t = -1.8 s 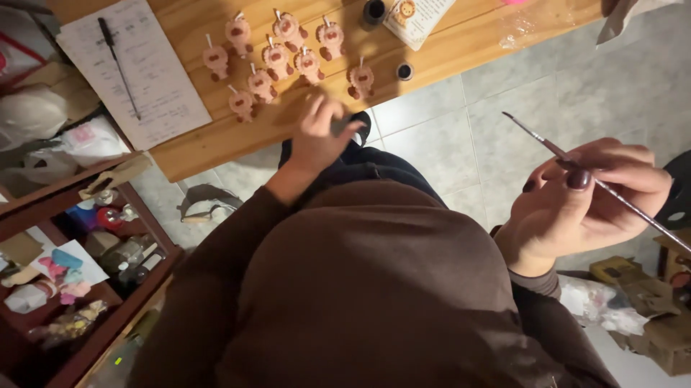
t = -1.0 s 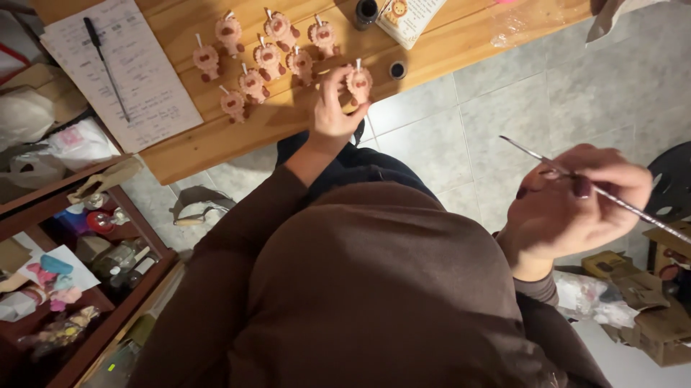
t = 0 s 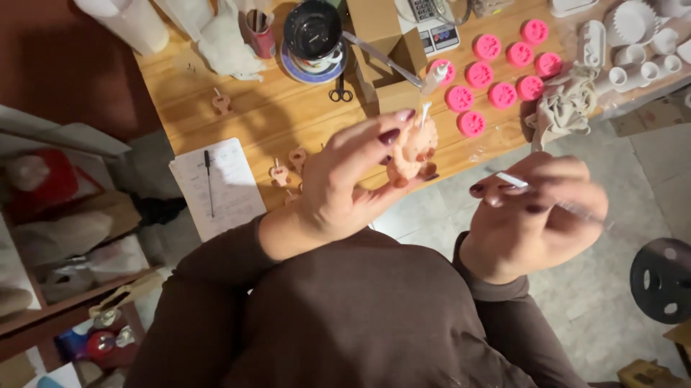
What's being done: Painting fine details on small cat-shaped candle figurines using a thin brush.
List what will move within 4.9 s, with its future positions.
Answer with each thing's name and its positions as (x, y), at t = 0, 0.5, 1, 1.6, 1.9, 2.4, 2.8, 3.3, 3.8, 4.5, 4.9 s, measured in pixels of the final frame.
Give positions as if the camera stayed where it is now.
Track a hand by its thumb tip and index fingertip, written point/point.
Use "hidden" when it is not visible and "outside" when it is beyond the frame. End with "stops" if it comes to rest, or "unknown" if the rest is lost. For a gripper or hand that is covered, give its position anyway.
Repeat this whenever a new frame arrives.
thin paintbrush: (553, 198) (537, 281) (508, 285) (484, 281) stops
peach cat-shaped candle: (415, 149) (416, 177) (414, 177) (402, 177) (404, 179) stops
left hand: (426, 173)/(390, 132) (398, 179)/(392, 176) (391, 188)/(393, 175) (396, 187)/(374, 200) (392, 190)/(380, 201) (399, 194)/(379, 204) (394, 193)/(381, 202) (398, 194)/(381, 202) (399, 190)/(384, 200) stops
right hand: (537, 199)/(546, 177) (494, 256)/(527, 249) (454, 240)/(488, 243) (439, 243)/(460, 250) (442, 241)/(460, 250) (442, 240)/(459, 249) (444, 237)/(460, 250) stops

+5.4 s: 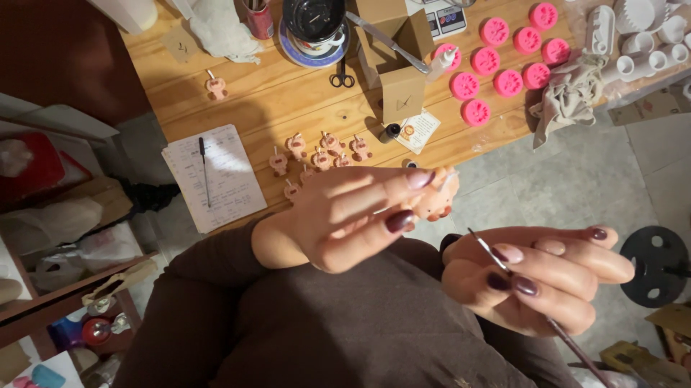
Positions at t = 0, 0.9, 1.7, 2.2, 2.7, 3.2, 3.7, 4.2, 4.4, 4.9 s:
thin paintbrush: (545, 315) (534, 299) (534, 301) (535, 301) (569, 333) (547, 305) (524, 297) (521, 296) stops
peach cat-shaped candle: (434, 195) (434, 200) (435, 202) (436, 203) (426, 196) (426, 179) (433, 181) stops
left hand: (411, 206)/(398, 218) (423, 190)/(401, 204) (434, 193)/(402, 208) (422, 202)/(409, 207) (401, 226)/(406, 181) (400, 197)/(409, 172) (420, 191)/(416, 205) stops
right hand: (494, 271)/(519, 275) (486, 252)/(504, 262) (488, 259)/(506, 264) (486, 259)/(505, 264) (523, 284)/(542, 290) (503, 262)/(528, 269) (476, 234)/(493, 256) (473, 233)/(490, 254) (479, 229)/(495, 254) (470, 229)/(487, 249)

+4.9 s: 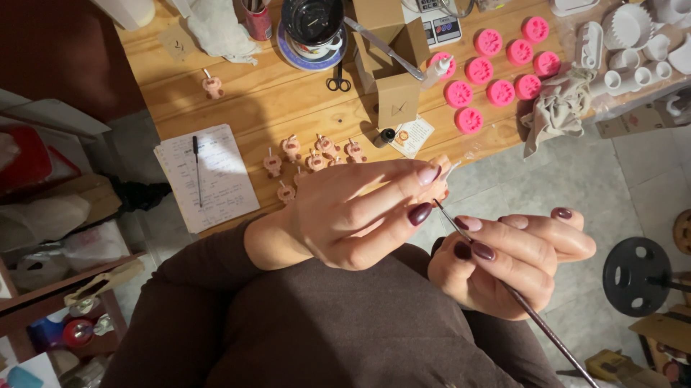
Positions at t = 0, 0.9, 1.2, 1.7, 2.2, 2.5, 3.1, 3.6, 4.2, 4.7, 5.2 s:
thin paintbrush: (517, 294) (516, 295) (517, 294) (519, 295) (518, 294) (518, 293) (562, 306) (553, 294) (576, 297) (489, 201) (431, 153)
peach cat-shaped candle: (433, 182) (433, 184) (434, 183) (435, 184) (433, 184) (432, 183) (412, 158) (411, 159) (410, 166) (212, 138) (205, 123)
left hand: (420, 197)/(418, 208) (420, 200)/(416, 209) (419, 197)/(417, 210) (419, 197)/(417, 209) (417, 198)/(417, 209) (416, 197)/(414, 207) (415, 179)/(390, 146) (416, 171)/(395, 154) (409, 191)/(386, 128) (222, 148)/(194, 117) (213, 134)/(183, 103)
right hand: (468, 231)/(485, 251) (468, 234)/(485, 253) (468, 235)/(486, 254) (468, 234)/(487, 254) (469, 235)/(487, 254) (467, 235)/(488, 255) (529, 263)/(548, 271) (499, 229)/(522, 239) (516, 236)/(540, 236) (470, 178)/(481, 179) (414, 139)/(420, 141)

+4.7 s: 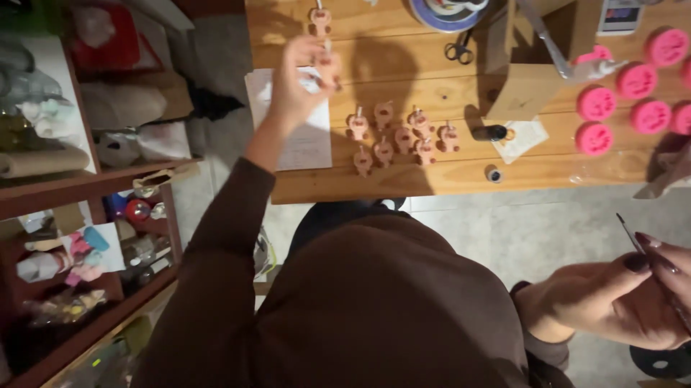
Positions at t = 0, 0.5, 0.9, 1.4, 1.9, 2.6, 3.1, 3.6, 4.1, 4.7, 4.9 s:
thin paintbrush: (667, 291) (614, 205) (599, 184) (599, 200) (609, 224) (639, 243) outside outside outside outside outside
peach cat-shaped candle: (325, 67) (313, 42) (315, 48) hidden hidden outside stops
peach cat-shaped candle: (357, 125) (357, 125) (357, 125) (357, 125) (339, 108) (398, 153) (533, 254) (560, 305) (555, 291) (555, 289) (549, 286)
left hand: (335, 84)/(321, 41) (319, 57)/(302, 12) (320, 60)/(305, 25) (337, 135)/(339, 98) (341, 123)/(338, 90) (439, 159)/(473, 146) (497, 267)/(542, 243) (500, 282)/(577, 279) (514, 291)/(574, 282) (520, 278)/(568, 272) (514, 282)/(555, 268)
right hand: (658, 256)/(665, 260) (600, 179)/(598, 179) (587, 157)/(589, 164) (588, 178)/(588, 179) (601, 203)/(596, 200) (611, 221)/(626, 222) (671, 297)/(673, 282) outside/(688, 333) outside/(662, 292) (677, 334)/(643, 290) (682, 335)/(645, 289)

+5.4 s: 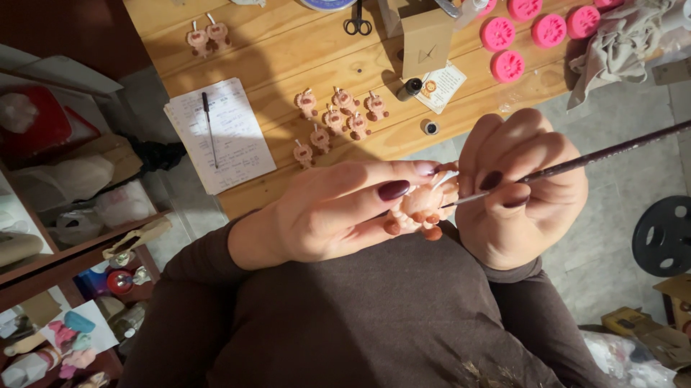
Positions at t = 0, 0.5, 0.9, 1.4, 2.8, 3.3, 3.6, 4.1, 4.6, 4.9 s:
thin paintbrush: (572, 164) (571, 165) (571, 166) (576, 166) (542, 112) stops
peach cat-shaped candle: (423, 204) (423, 204) (425, 205) (424, 206) (404, 192) stops
left hand: (420, 215)/(401, 186) (418, 211)/(403, 183) (419, 207)/(402, 187) (418, 213)/(401, 190) (412, 212)/(428, 151) (416, 223)/(420, 134) (409, 221)/(418, 133) (410, 221)/(417, 134) (409, 221)/(410, 141) (410, 222)/(408, 140)
right hand: (511, 203)/(504, 179) (509, 203)/(505, 181) (512, 204)/(505, 180) (518, 206)/(511, 181) (467, 161)/(470, 164) (459, 165)/(460, 158) stops

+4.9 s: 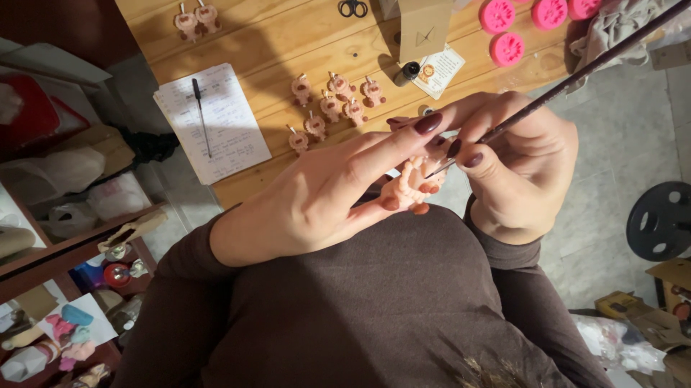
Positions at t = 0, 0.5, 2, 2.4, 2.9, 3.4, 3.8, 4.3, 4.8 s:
left hand: (414, 214)/(415, 128) (414, 215)/(420, 125) (414, 214)/(424, 123) (416, 214)/(425, 124) (416, 212)/(429, 124) (414, 212)/(422, 130) (414, 213)/(419, 130) (414, 211)/(416, 132) (413, 211)/(413, 132)

